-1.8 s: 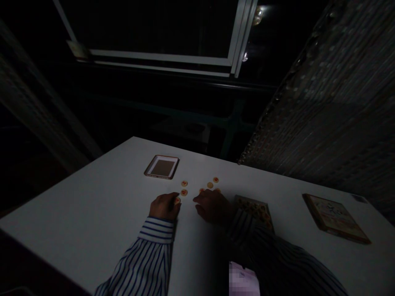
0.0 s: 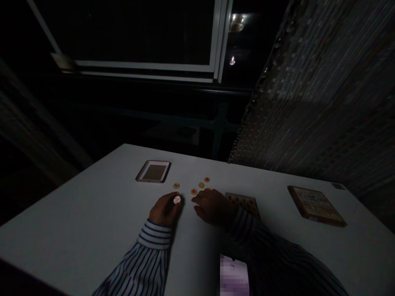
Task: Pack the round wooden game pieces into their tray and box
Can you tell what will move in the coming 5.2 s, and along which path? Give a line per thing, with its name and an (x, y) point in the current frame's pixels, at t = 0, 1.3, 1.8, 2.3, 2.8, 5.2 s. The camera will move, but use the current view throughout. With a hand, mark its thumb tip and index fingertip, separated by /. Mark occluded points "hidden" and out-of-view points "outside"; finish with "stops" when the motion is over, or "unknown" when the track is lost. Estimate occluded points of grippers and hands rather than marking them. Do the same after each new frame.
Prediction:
round wooden game piece with red character: (177, 199) (204, 200) (213, 198) (219, 196) (225, 195) (231, 197)
left hand: (179, 202)/(178, 194) (206, 203)/(204, 193) (215, 202)/(214, 192) (221, 200)/(221, 191) (226, 199)/(226, 190) (230, 198)/(230, 195)
right hand: (196, 208)/(193, 203) (220, 204)/(214, 195) (228, 201)/(222, 193) (234, 199)/(228, 192) (238, 198)/(232, 192) unknown

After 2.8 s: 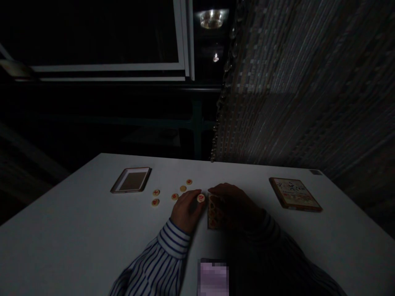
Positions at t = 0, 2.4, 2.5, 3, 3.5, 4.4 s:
round wooden game piece with red character: (201, 197) (208, 198) (208, 198) (210, 197) (215, 194) hidden
left hand: (202, 201)/(202, 192) (206, 199)/(206, 197) (205, 199)/(205, 196) (205, 200)/(206, 197) (205, 205)/(206, 199) (206, 207)/(208, 201)

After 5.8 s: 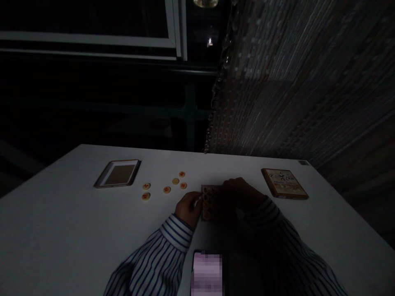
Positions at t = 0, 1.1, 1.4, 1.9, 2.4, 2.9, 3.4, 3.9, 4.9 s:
left hand: (200, 199)/(203, 195) (200, 200)/(203, 195) (200, 200)/(203, 196) (200, 200)/(203, 196) (200, 200)/(203, 196) (199, 199)/(202, 195) (197, 198)/(199, 198) (189, 200)/(190, 200) (145, 196)/(146, 193)
right hand: (223, 194)/(224, 195) (222, 198)/(225, 197) (223, 196)/(225, 197) (226, 192)/(225, 189) (228, 189)/(223, 185) (227, 188)/(222, 184) (224, 187)/(218, 183) (218, 183)/(214, 181) (188, 189)/(186, 187)

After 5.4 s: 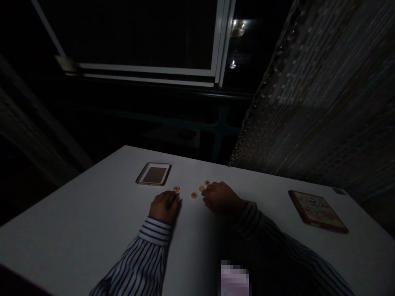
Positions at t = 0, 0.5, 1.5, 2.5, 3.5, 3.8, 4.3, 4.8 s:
round wooden game piece with red character: hidden (176, 198) (176, 198) (182, 197) (203, 202) (207, 203) (216, 206) (224, 204)
left hand: (178, 198)/(177, 194) (178, 200)/(174, 194) (177, 199)/(175, 195) (185, 199)/(181, 194) (206, 203)/(203, 197) (207, 203)/(207, 199) (216, 203)/(216, 202) (222, 200)/(223, 200)
right hand: (205, 199)/(204, 197) (192, 197)/(192, 196) (191, 199)/(190, 196) (199, 197)/(196, 192) (215, 205)/(210, 198) (219, 206)/(213, 198) (221, 206)/(216, 201) (230, 203)/(224, 203)

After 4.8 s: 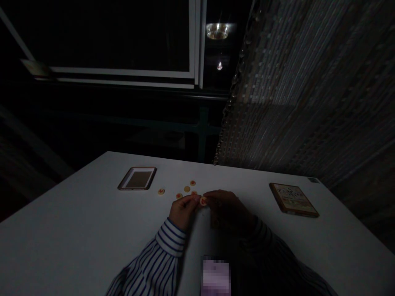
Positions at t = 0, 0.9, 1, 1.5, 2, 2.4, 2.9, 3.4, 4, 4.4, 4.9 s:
round wooden game piece with red character: (203, 201) (208, 197) (208, 197) (211, 198) (219, 193) (224, 191) hidden hidden hidden hidden hidden
left hand: (200, 197)/(203, 197) (205, 197)/(205, 193) (206, 197)/(206, 193) (209, 198)/(209, 195) (208, 204)/(209, 202) (210, 207)/(212, 205) stops
right hand: (208, 200)/(203, 200) (211, 201)/(207, 199) (210, 202)/(209, 203) (212, 200)/(214, 204) (221, 196)/(219, 193) (224, 193)/(224, 193) (225, 199)/(227, 197) (224, 204)/(228, 204) (225, 206)/(228, 205) stops

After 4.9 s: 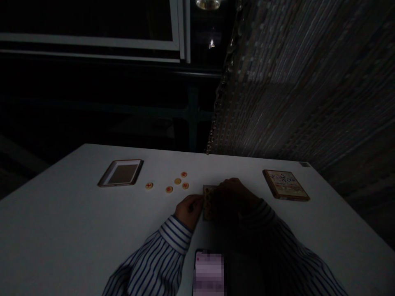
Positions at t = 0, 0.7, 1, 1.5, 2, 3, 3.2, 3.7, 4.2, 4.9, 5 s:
round wooden game piece with red character: (185, 186) (185, 186) (185, 186) (185, 186) (185, 186) (185, 186) (185, 186) (186, 186) (188, 180) (200, 177) (202, 177)
left hand: (201, 201)/(204, 198) (201, 201)/(204, 198) (201, 201)/(204, 198) (201, 201)/(204, 198) (201, 201)/(204, 198) (190, 184)/(191, 177) (188, 187)/(190, 180) (186, 187)/(189, 184) (190, 181)/(191, 177) (201, 180)/(202, 175) (203, 180)/(203, 176)
right hand: (218, 199)/(222, 198) (218, 200)/(222, 198) (217, 200)/(222, 198) (219, 196)/(220, 195) (221, 190)/(219, 188) (217, 176)/(213, 174) (217, 177)/(212, 174) (215, 178)/(211, 176) (215, 178)/(210, 176) (213, 179)/(209, 177) (212, 180)/(208, 177)

